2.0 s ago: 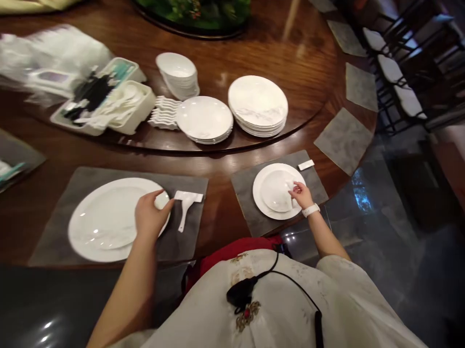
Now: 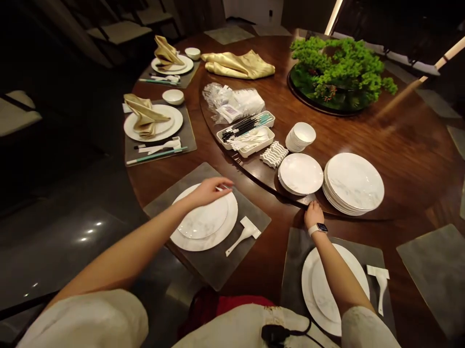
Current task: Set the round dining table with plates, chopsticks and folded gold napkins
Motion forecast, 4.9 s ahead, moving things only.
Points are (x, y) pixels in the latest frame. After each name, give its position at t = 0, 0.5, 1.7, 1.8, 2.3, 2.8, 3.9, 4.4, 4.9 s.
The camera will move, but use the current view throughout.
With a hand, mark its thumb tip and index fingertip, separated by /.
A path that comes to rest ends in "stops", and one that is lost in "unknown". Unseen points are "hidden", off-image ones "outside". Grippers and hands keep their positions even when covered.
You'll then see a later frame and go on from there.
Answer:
pair of black chopsticks: hidden hidden (311, 190) (306, 193) (318, 196) (328, 214) (334, 230) (337, 237) (335, 239)
pair of black chopsticks: hidden hidden hidden hidden hidden (334, 216) (340, 232) (343, 240) (342, 242)
left hand: (232, 189)/(232, 185) (234, 143)/(233, 142) (274, 167)/(271, 166) (273, 164)/(269, 160) (281, 173)/(277, 174) (287, 189)/(292, 185) (297, 193)/(303, 190) (302, 195)/(296, 194) (303, 195)/(296, 194)
right hand: (309, 210)/(310, 200) (318, 215)/(322, 205) (303, 185)/(298, 188) (302, 196)/(300, 197) (311, 201)/(306, 203) (325, 206)/(318, 211) (331, 221)/(323, 227) (333, 230)/(325, 234) (331, 231)/(322, 235)

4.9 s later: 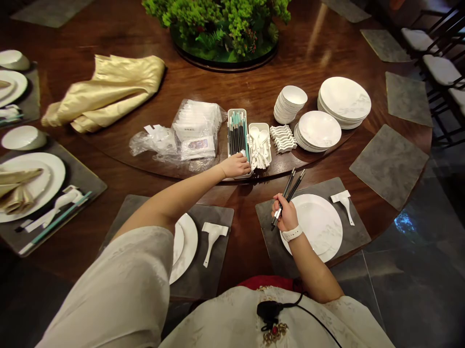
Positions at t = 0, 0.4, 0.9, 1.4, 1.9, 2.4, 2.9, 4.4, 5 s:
pair of teal chopsticks: (246, 145) (247, 162) (270, 184) (280, 189) (280, 188) (283, 190) (285, 190) (243, 232) (240, 236)
pair of teal chopsticks: hidden hidden hidden (242, 141) (240, 140) (240, 137) (242, 139) (226, 234) (222, 247)
pair of black chopsticks: (285, 196) (264, 187) (275, 184) (285, 185) (286, 185) (288, 189) (292, 188) (251, 232) (248, 234)
pair of black chopsticks: (291, 195) (272, 184) (284, 185) (294, 186) (295, 186) (296, 189) (298, 189) (256, 231) (252, 233)
left hand: (250, 169)/(244, 172) (248, 189)/(248, 185) (242, 168)/(242, 167) (243, 166)/(243, 168) (240, 167)/(241, 166) (240, 164)/(241, 163) (245, 165)/(244, 168) (224, 257)/(220, 263) (218, 284)/(215, 281)
right hand: (278, 192)/(275, 199) (259, 181)/(256, 186) (266, 192)/(264, 188) (278, 195)/(273, 192) (279, 195)/(274, 192) (281, 197)/(276, 194) (283, 197)/(281, 202) (242, 251)/(245, 248) (238, 254)/(244, 249)

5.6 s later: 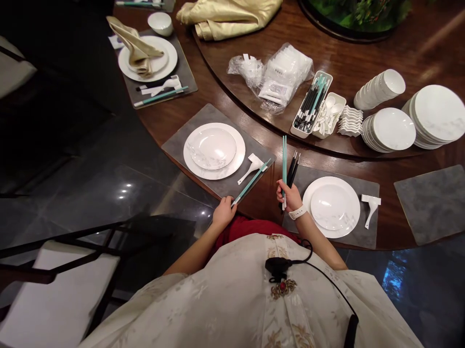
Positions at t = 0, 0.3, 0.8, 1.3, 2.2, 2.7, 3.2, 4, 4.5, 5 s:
pair of teal chopsticks: (284, 171) (286, 172) (286, 171) (287, 171) (293, 160) (292, 139) (291, 147) (290, 160) (285, 161) (305, 169)
pair of black chopsticks: (291, 172) (292, 173) (291, 171) (292, 171) (290, 172) (288, 157) (244, 158) (238, 175) stops
pair of black chopsticks: (294, 173) (295, 174) (295, 173) (296, 172) (293, 172) (291, 155) (290, 160) (289, 169) (287, 168) (308, 176)
left hand: (236, 204)/(234, 201) (237, 203)/(236, 200) (236, 201)/(237, 198) (239, 197)/(237, 189) (261, 173)/(252, 153) (288, 166)/(285, 164) (249, 152)/(247, 155) (236, 170)/(234, 170) (229, 186)/(227, 183) (229, 186)/(225, 182)
right hand: (278, 180)/(279, 183) (279, 180)/(280, 184) (278, 181)/(281, 184) (280, 180)/(282, 183) (279, 173)/(281, 177) (276, 173)/(281, 172) unknown

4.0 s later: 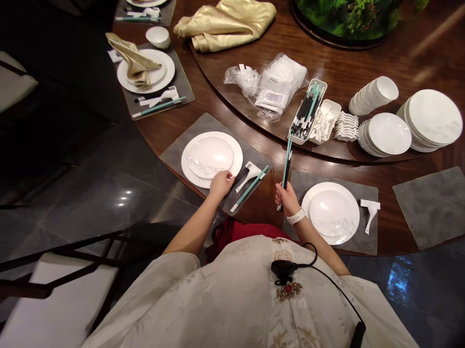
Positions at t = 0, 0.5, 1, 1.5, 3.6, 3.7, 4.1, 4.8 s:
pair of teal chopsticks: (286, 169) (282, 170) (302, 178) (389, 226) (376, 227) stops
pair of black chopsticks: (286, 177) (284, 176) (306, 184) (385, 236) (385, 250) (379, 240) (359, 222) (357, 225)
left hand: (234, 178)/(232, 178) (227, 194)/(225, 191) (227, 194)/(223, 190) unknown
right hand: (274, 184)/(280, 187) (273, 185)/(277, 188) (299, 191)/(297, 193) (372, 235)/(370, 238) (370, 250)/(370, 249) (369, 246)/(368, 242) (354, 228)/(355, 225) (349, 238)/(354, 240)

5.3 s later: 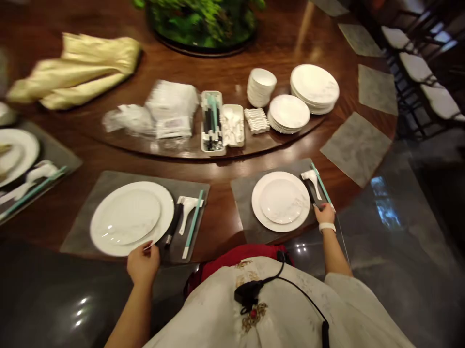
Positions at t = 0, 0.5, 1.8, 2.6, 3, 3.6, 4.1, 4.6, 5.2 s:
white wet wipe packet with purple print: (173, 127) (173, 127) (239, 213) (273, 223) (266, 219) (245, 212) (221, 217) (92, 225) (86, 225)
white wet wipe packet with purple print: hidden hidden (238, 235) (250, 224) (251, 229) stops
left hand: (154, 245)/(151, 242) (166, 159)/(167, 150) (238, 223)/(231, 212) (253, 230)/(250, 230) (223, 228)/(221, 235) (170, 246)/(170, 240) (166, 245)/(166, 240) (76, 242)/(73, 239) (65, 222)/(36, 221)
right hand: (314, 204)/(318, 205) (232, 180)/(232, 178) (230, 216)/(232, 213) (274, 210)/(272, 208) (265, 205)/(263, 204) (239, 203)/(239, 201) (209, 206)/(210, 206) (130, 230)/(148, 220) (158, 213)/(174, 212)

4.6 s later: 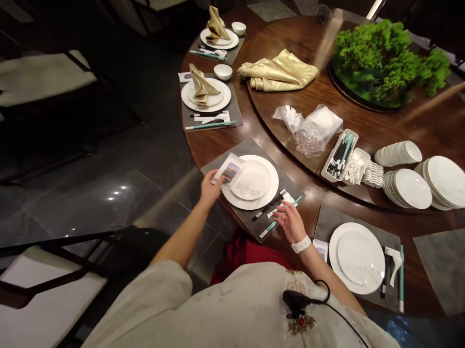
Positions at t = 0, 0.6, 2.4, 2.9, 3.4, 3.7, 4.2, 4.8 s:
white wet wipe packet with purple print: (229, 171) (218, 165) (214, 166) stops
slim white toothpick sleeve: hidden hidden hidden (370, 177) (447, 322) (419, 309) (397, 289) (389, 284)
slim white toothpick sleeve: hidden hidden hidden (333, 172) (379, 283) (377, 293) (354, 300) (338, 287)
left hand: (226, 179)/(221, 175) (219, 159)/(209, 149) (288, 108)/(284, 108) (348, 160)/(337, 158) (393, 272)/(378, 259) (390, 292)/(371, 269) (371, 293)/(348, 272) (353, 278)/(336, 261)
right hand: (283, 206)/(282, 203) (299, 207)/(295, 209) (323, 201)/(316, 206) (351, 208)/(342, 204) (398, 299)/(392, 298) (395, 299)/(393, 303) (385, 290)/(384, 288) (385, 294)/(382, 289)

